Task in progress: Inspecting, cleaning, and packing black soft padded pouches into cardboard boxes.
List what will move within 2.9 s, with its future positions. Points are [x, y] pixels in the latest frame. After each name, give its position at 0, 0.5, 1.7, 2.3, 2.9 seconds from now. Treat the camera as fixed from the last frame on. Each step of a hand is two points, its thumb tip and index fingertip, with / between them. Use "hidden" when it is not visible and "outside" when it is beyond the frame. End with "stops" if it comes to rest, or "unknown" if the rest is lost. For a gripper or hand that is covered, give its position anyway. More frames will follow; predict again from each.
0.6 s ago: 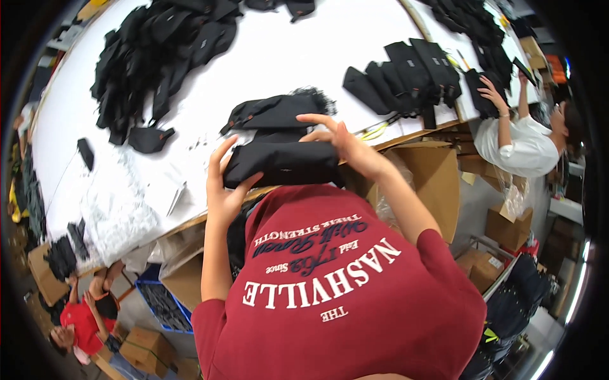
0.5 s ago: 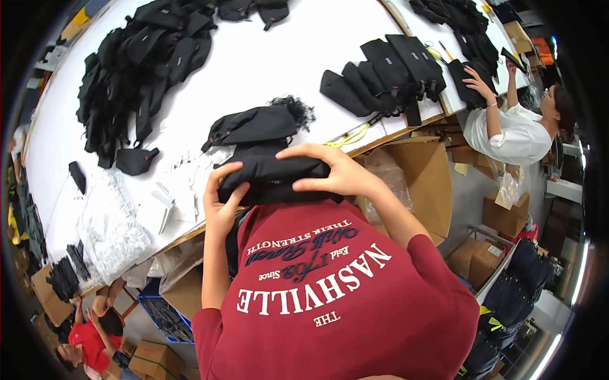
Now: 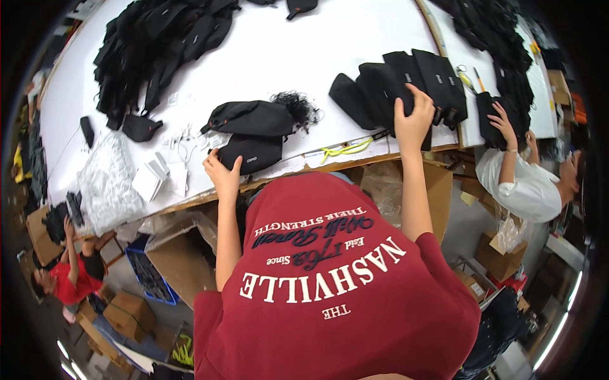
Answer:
white paper tag: hidden hidden [149, 172] [145, 176] [162, 162]
left hand: [239, 158]/[216, 149] [238, 159]/[230, 149] [150, 173]/[137, 182] [138, 176]/[131, 175] [174, 161]/[165, 148]
right hand: [400, 100]/[408, 86] [281, 128]/[277, 103] [330, 104]/[333, 104] [347, 136]/[353, 136] [311, 124]/[315, 127]

